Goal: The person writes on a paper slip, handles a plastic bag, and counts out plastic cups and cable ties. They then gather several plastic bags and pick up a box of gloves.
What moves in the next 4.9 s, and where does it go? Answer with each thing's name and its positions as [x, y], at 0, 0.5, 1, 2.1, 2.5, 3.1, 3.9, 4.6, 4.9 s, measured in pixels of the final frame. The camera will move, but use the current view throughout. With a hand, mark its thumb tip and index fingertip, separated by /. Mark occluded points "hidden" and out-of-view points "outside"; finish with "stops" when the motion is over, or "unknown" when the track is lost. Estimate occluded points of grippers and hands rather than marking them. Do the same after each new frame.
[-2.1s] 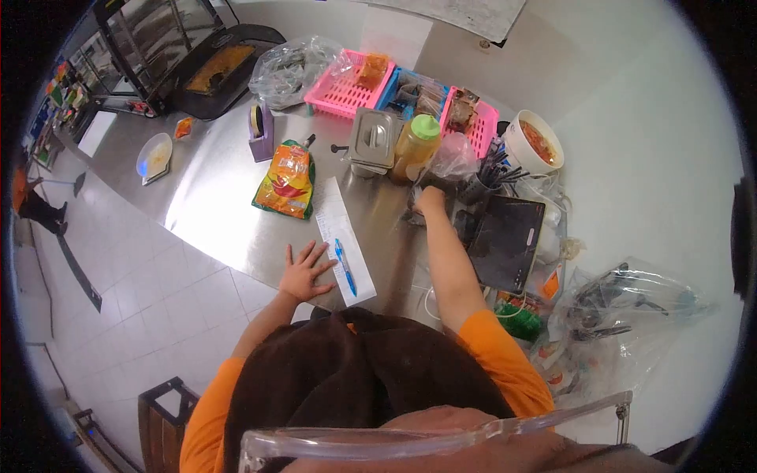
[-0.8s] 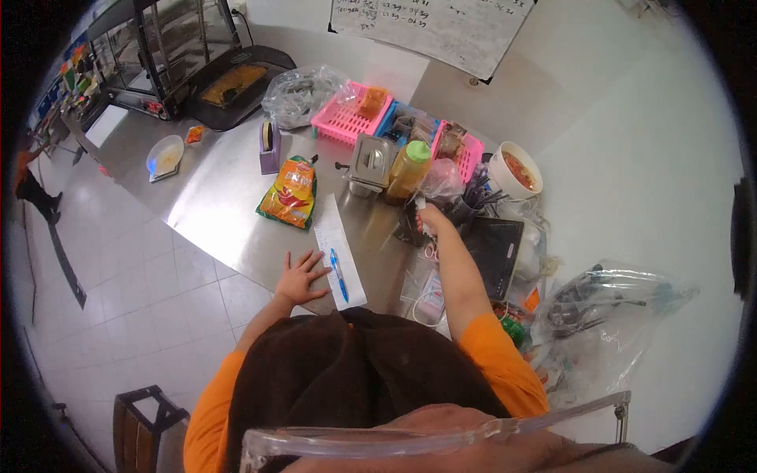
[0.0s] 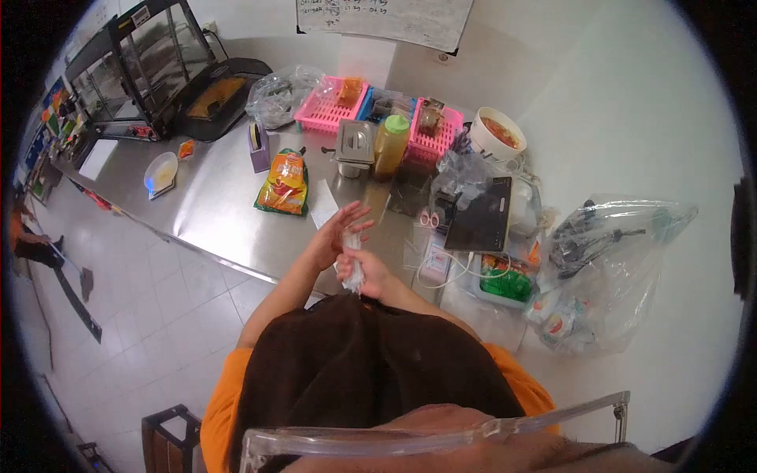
bundle of white cable ties: [352, 260] [360, 281] [343, 286] [324, 265] [323, 268] [324, 267] [323, 266] [314, 239] [339, 260]
blue pen: [339, 250] [339, 250] [339, 250] [339, 250] [355, 237] [350, 246] [362, 233] [349, 238] [349, 238]
small crumpled clear plastic bag: [461, 175] [461, 175] [459, 161] [418, 161] stops
left hand: [341, 208]/[362, 205] [358, 263]/[374, 265] [345, 269]/[343, 280] [317, 272]/[328, 251] [318, 274]/[329, 253] [318, 273]/[328, 254] [319, 273]/[329, 252] [298, 207]/[303, 223] [329, 223]/[330, 238]
right hand: [347, 246]/[345, 252] [342, 279]/[341, 278] [459, 170]/[476, 159] [340, 255]/[355, 253] [338, 239]/[343, 238] [337, 244]/[340, 240] [343, 241]/[348, 240] [381, 237]/[386, 224] [498, 241]/[519, 234]

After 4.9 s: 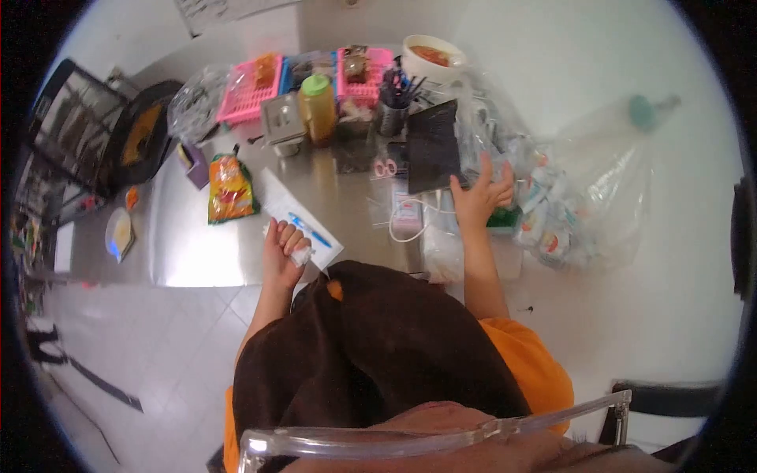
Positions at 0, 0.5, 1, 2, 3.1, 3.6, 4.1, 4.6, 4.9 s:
bundle of white cable ties: [296, 252] [324, 249] [319, 256] [327, 253] [327, 251] [314, 255] [318, 239] [308, 226] [333, 255]
large clear plastic bag of black items: [485, 132] [494, 131] [509, 143] [567, 65] [579, 116] [576, 122] [567, 135] stops
left hand: [271, 218]/[278, 234] [305, 212]/[309, 230] [299, 220]/[303, 238] [306, 217]/[312, 232] [307, 213]/[313, 226] [294, 220]/[300, 233] [296, 195]/[297, 211] [280, 218]/[301, 211] [344, 238]/[343, 233]
right hand: [460, 174]/[481, 160] [513, 140]/[520, 140] [559, 172]/[563, 167] outside [677, 91]/[677, 93] [672, 112]/[682, 103] [460, 215]/[465, 152] [326, 209]/[309, 202] [326, 215]/[311, 221]

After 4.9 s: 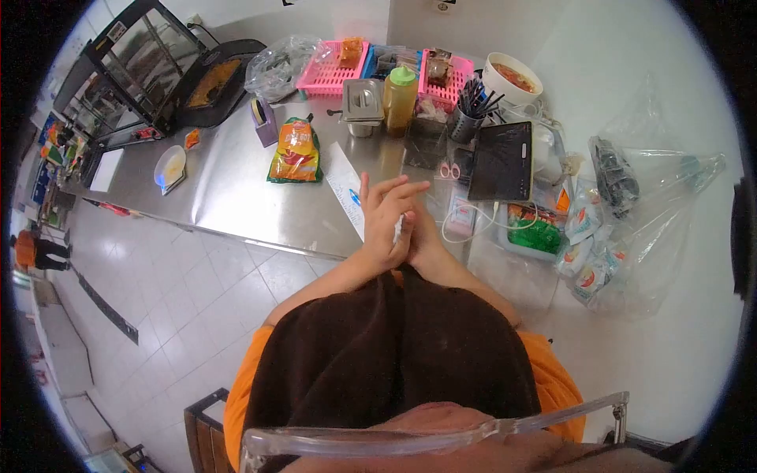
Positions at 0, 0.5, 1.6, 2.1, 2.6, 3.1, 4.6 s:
bundle of white cable ties: [399, 227] [420, 235] [400, 196] [396, 191] [395, 193] [390, 193] [391, 198]
left hand: [416, 211]/[414, 208] [415, 212]/[436, 220] [402, 210]/[411, 199] [400, 206]/[410, 201] [397, 210]/[408, 203] [392, 209]/[403, 205] [399, 214]/[404, 207]
right hand: [402, 188]/[384, 191] [408, 198]/[415, 199] [422, 202]/[429, 176] [415, 197]/[419, 184] [415, 199]/[418, 191] [416, 196]/[414, 190] [415, 200]/[412, 200]

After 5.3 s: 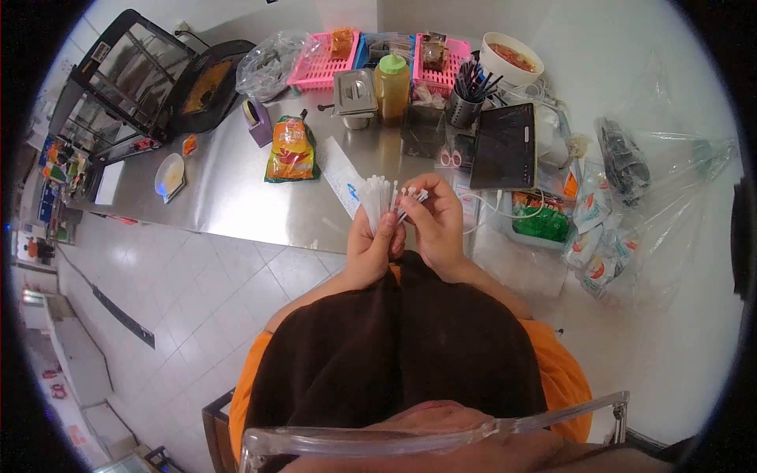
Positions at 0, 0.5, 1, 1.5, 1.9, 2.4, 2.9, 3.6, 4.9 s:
left hand: [388, 217]/[396, 201] [388, 216]/[393, 199] [379, 206]/[390, 192] [376, 203]/[387, 188] [378, 203]/[387, 189] [384, 209]/[388, 191] [387, 211]/[387, 184] [380, 207]/[387, 188] [386, 206]/[388, 189]
right hand: [409, 198]/[409, 187] [396, 200]/[398, 190] [396, 194]/[393, 194] [396, 189]/[394, 191] [399, 188]/[396, 188] [399, 192]/[402, 185] [392, 191]/[392, 185] [394, 194]/[397, 186] [397, 195]/[400, 185]

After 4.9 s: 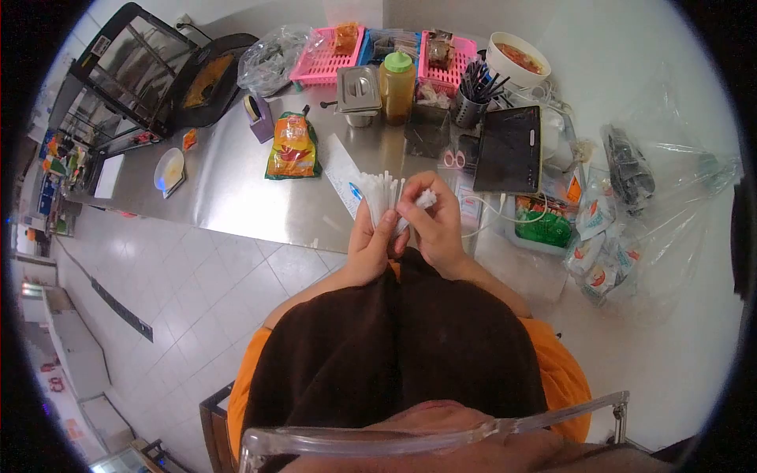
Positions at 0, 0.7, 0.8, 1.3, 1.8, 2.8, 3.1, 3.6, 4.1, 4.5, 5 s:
bundle of white cable ties: [383, 199] [383, 201] [383, 202] [382, 203] [382, 202] [384, 206] [384, 206] [388, 212] [386, 211] [386, 209] [391, 214]
right hand: [402, 203]/[405, 192] [401, 199]/[397, 200] [401, 199]/[397, 200] [401, 202]/[396, 200] [404, 201]/[406, 195] [401, 201]/[396, 198] [401, 200]/[395, 198] [408, 196]/[402, 187] [394, 208]/[388, 195] [395, 201]/[392, 202] [400, 198]/[396, 197]

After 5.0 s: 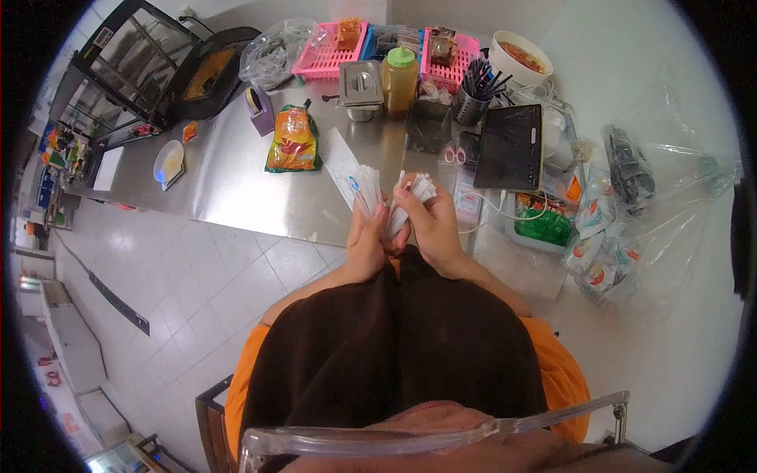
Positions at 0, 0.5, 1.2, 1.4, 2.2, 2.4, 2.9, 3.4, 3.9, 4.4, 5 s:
bundle of white cable ties: [392, 206] [387, 200] [385, 197] [383, 193] [379, 199] [381, 195] [382, 190] [380, 188] [386, 186] [385, 189] [383, 192]
left hand: [376, 206]/[386, 195] [382, 203]/[385, 182] [382, 202]/[387, 181] [381, 200]/[386, 181] [373, 206]/[376, 181] [377, 203]/[377, 180] [378, 199]/[380, 177] [373, 192]/[380, 170] [380, 193]/[390, 167] [378, 193]/[387, 167] [376, 198]/[376, 169]
right hand: [402, 190]/[397, 189] [394, 190]/[389, 186] [397, 188]/[395, 179] [393, 188]/[391, 176] [394, 185]/[391, 186] [390, 187]/[388, 180] [389, 185]/[390, 177] [386, 180]/[387, 179] [388, 180]/[389, 180] [391, 179]/[389, 182] [387, 186]/[385, 190]

